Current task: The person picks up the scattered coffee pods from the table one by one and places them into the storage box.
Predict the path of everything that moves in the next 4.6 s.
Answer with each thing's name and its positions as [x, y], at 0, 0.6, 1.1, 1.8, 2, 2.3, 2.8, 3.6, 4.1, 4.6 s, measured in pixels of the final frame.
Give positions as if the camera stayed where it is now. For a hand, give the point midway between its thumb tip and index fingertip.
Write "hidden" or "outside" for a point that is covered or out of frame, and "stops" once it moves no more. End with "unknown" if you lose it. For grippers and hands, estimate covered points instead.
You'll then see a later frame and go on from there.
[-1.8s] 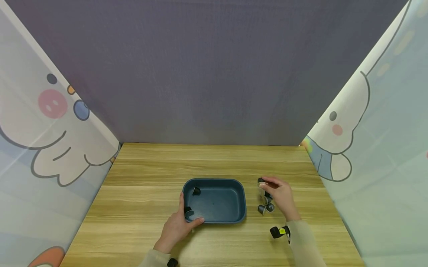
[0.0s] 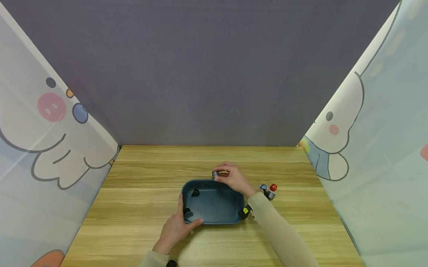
dark coffee pod: [215, 175] [206, 176] [200, 184] [195, 198] [196, 200] [195, 201] [195, 202] [194, 207] stops
right hand: [212, 177] [202, 180] [197, 187] [192, 203] [192, 205] [192, 206] [192, 206] [193, 205] [195, 203] [204, 195]

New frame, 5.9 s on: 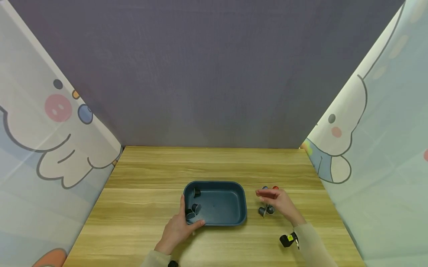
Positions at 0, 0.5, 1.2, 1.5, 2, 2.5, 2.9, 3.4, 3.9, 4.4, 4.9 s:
dark coffee pod: [270, 210] [270, 210] [270, 210] [270, 210] [270, 210] [270, 209] [272, 210] [277, 206] [275, 201] [269, 197] [259, 189]
right hand: [260, 199] [268, 206] [275, 207] [276, 210] [273, 213] [273, 214] [275, 214] [280, 210] [279, 205] [272, 199] [260, 191]

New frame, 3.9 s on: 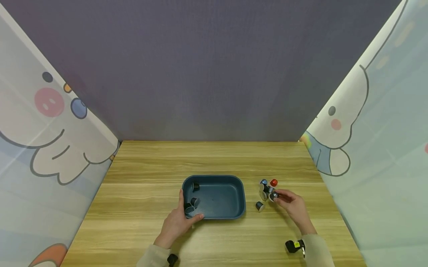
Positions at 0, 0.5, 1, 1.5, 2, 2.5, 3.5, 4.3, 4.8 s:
dark coffee pod: [274, 196] [268, 191] [257, 184] [244, 176] [231, 176] [222, 175] [208, 178] [201, 184] [199, 189]
right hand: [277, 199] [270, 193] [259, 186] [245, 178] [230, 178] [221, 177] [206, 180] [199, 186] [196, 192]

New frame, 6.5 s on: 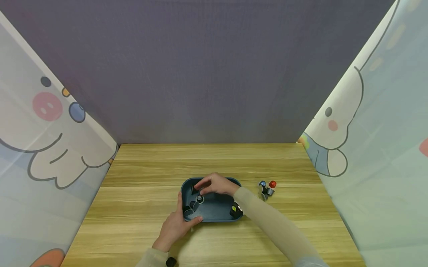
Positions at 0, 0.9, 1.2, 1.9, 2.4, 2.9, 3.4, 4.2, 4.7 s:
right hand: [195, 194] [219, 188] [231, 189] [256, 198] [259, 208] [258, 214] [259, 213] [262, 210] [264, 204]

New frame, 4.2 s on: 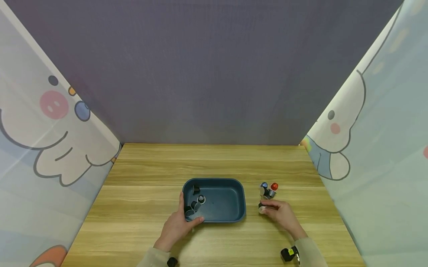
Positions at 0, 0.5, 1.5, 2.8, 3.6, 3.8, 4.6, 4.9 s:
dark coffee pod: [262, 208] [264, 203] [264, 191] [243, 171] [223, 172] [220, 174] [209, 182] [206, 184]
right hand: [263, 211] [265, 206] [266, 194] [242, 173] [221, 174] [218, 175] [205, 184] [202, 186]

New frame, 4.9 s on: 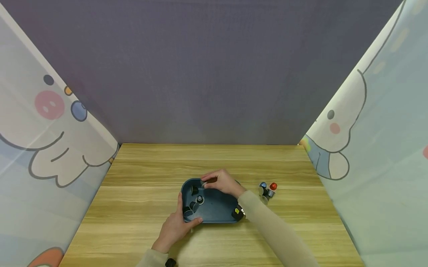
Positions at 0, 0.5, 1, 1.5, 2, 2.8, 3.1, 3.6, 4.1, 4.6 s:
dark coffee pod: [205, 185] [201, 187] [201, 189] [199, 193] [197, 193] [198, 198] stops
right hand: [201, 187] [198, 191] [197, 193] [194, 196] [192, 197] [192, 193] [193, 190] [200, 185] [218, 182] [242, 189]

